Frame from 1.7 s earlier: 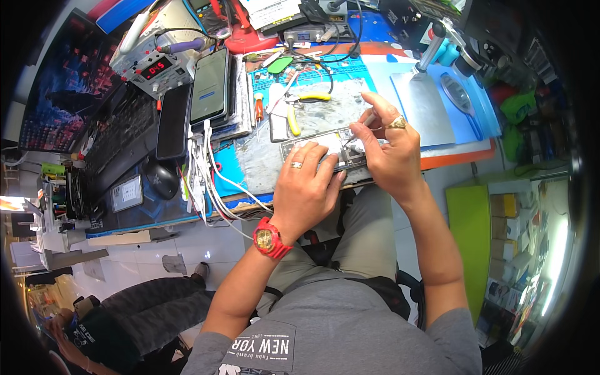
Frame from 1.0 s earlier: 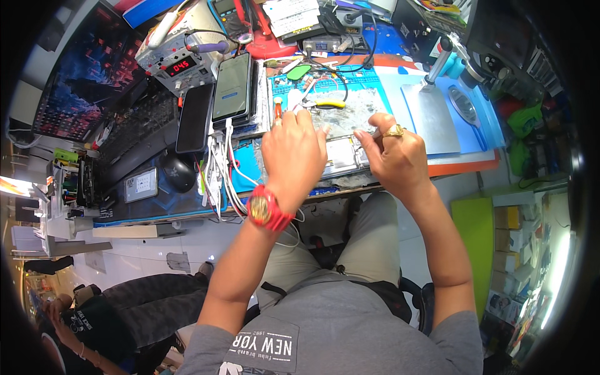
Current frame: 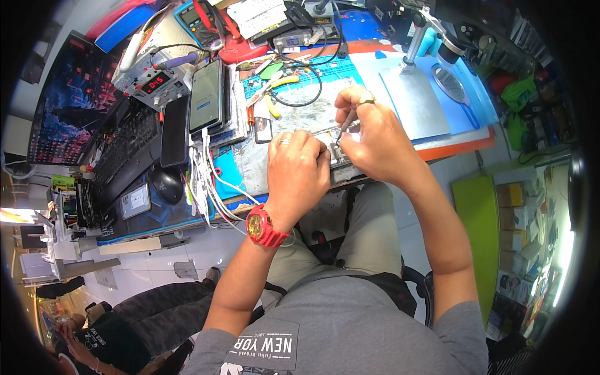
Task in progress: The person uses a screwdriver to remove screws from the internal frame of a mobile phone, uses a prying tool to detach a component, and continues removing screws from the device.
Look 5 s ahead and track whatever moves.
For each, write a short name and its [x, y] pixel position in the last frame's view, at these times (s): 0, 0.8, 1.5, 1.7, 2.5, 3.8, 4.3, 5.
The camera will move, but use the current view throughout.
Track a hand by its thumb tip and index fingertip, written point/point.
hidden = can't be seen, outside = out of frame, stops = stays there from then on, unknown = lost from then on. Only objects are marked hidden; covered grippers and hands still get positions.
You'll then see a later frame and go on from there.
silver precision screwdriver: [347, 123] [351, 120] [380, 124] [379, 124] [365, 126] [387, 117] [378, 122] [374, 119]
left hand: [325, 154]/[320, 151] [330, 151]/[324, 140] [318, 123]/[315, 120] [331, 150]/[329, 142] [330, 153]/[327, 148] [323, 122]/[320, 114] [329, 151]/[325, 147] [329, 151]/[324, 148]
right hand: [337, 129]/[340, 110] [342, 126]/[346, 103] [367, 128]/[376, 107] [366, 128]/[375, 109] [361, 125]/[366, 107] [374, 119]/[383, 102] [364, 125]/[374, 111] [366, 123]/[372, 110]

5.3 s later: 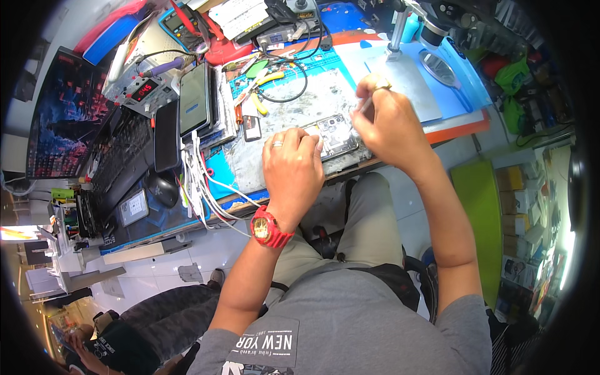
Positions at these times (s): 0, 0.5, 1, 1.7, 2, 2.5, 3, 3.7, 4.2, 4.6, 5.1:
silver precision screwdriver: [363, 107] [362, 112] [367, 101] [375, 127] [358, 129] [367, 126] [375, 122] [376, 125] [374, 127] [376, 124] [374, 131]
left hand: [319, 145]/[314, 142] [320, 144]/[314, 138] [337, 128]/[332, 119] [322, 147]/[319, 143] [317, 147]/[313, 145] [317, 146]/[313, 146] [333, 160]/[318, 146] [332, 158]/[319, 143] [336, 158]/[323, 140] [349, 149]/[341, 139] [308, 118]/[303, 110]
right hand: [347, 114]/[361, 105] [352, 117]/[360, 99] [355, 106]/[364, 83] [366, 131]/[374, 116] [352, 144]/[344, 124] [364, 134]/[357, 120] [360, 133]/[367, 115] [363, 134]/[368, 116] [364, 133]/[371, 112] [368, 129]/[375, 106] [362, 136]/[370, 117]

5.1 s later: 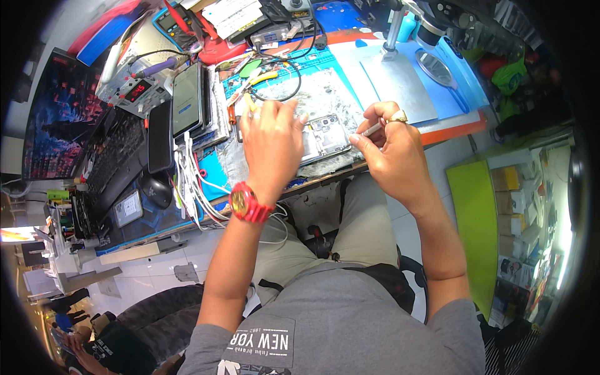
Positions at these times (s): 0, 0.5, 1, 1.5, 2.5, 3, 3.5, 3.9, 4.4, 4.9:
silver precision screwdriver: [368, 131] [367, 129] [367, 131] [355, 135] [365, 128] [367, 123] [365, 126] [367, 125] [382, 127] [376, 132]
left hand: [301, 118]/[296, 110] [317, 146]/[312, 142] [316, 147]/[312, 141] [315, 149]/[313, 142] [319, 148]/[316, 142] [317, 148]/[315, 141] [323, 152]/[318, 139] [337, 153]/[333, 146] [338, 152]/[335, 144] [332, 152]/[330, 145]
right hand: [356, 137]/[364, 117] [356, 136]/[363, 118] [356, 136]/[363, 117] [347, 139]/[350, 123] [358, 135]/[360, 115] [353, 135]/[358, 113] [355, 133]/[361, 114] [359, 131]/[366, 107] [374, 129]/[382, 107] [365, 135]/[374, 114]

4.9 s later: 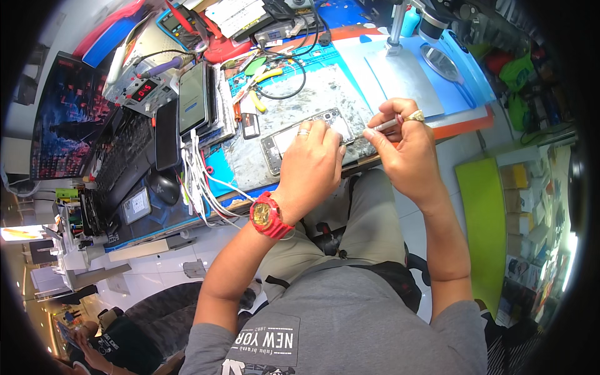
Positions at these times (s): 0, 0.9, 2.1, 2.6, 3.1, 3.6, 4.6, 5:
silver precision screwdriver: [381, 128] [371, 125] [357, 128] [367, 119] [372, 115] [363, 101] [343, 96] [346, 96]
left hand: [338, 148]/[335, 141] [337, 146]/[333, 145] [337, 146]/[333, 146] [338, 146]/[332, 146] [339, 137]/[331, 134] [309, 131]/[307, 121] [311, 144]/[310, 140] [312, 145]/[309, 141]
right hand: [369, 131]/[378, 109] [360, 126]/[370, 109] [352, 128]/[355, 108] [358, 126]/[364, 104] [360, 117]/[372, 93] [352, 102]/[362, 84] [337, 96]/[341, 86] [339, 95]/[340, 85]

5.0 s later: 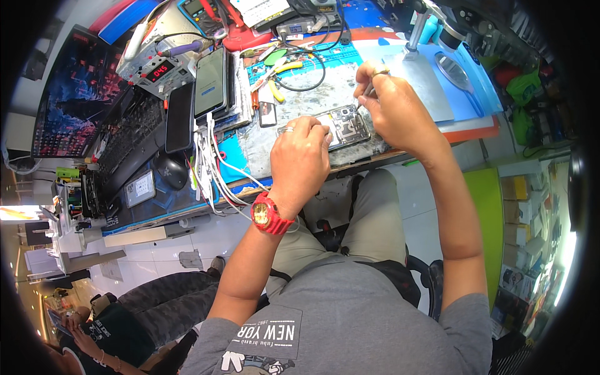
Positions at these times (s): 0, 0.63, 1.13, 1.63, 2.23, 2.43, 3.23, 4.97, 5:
silver precision screwdriver: [366, 94] [371, 90] [367, 91] [369, 92] [371, 89] [373, 89] [379, 81] [367, 88] [368, 87]
left hand: [327, 138]/[325, 134] [327, 139]/[325, 135] [327, 139]/[325, 135] [327, 138]/[325, 135] [327, 139]/[326, 136] [327, 139]/[325, 134] [332, 100]/[328, 96] [327, 137]/[325, 133] [327, 136]/[325, 132]
right hand: [359, 92]/[361, 82] [363, 92]/[364, 81] [361, 91]/[364, 82] [362, 93]/[364, 76] [370, 94]/[366, 75] [371, 92]/[371, 75] [370, 83]/[376, 62] [364, 97]/[359, 76] [366, 95]/[362, 74]

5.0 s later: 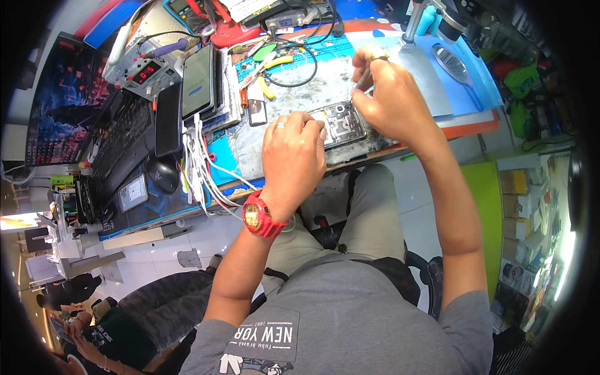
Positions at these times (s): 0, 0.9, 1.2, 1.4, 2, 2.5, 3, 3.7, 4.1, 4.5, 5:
silver precision screwdriver: [363, 81] [369, 77] [365, 69] [347, 88] [343, 87] [345, 87] [338, 84] stops
left hand: [321, 133]/[319, 129] [336, 110]/[331, 100] [329, 97]/[321, 93] [313, 107]/[309, 98] [316, 130]/[312, 128] stops
right hand: [361, 89]/[356, 68] [361, 82]/[363, 58] [352, 76]/[358, 50] [342, 91]/[345, 72] [334, 91]/[339, 79] [337, 92]/[342, 81] [328, 90]/[327, 71] [328, 89]/[331, 73] [334, 86]/[333, 68] [331, 89]/[334, 70] [333, 84]/[335, 66]

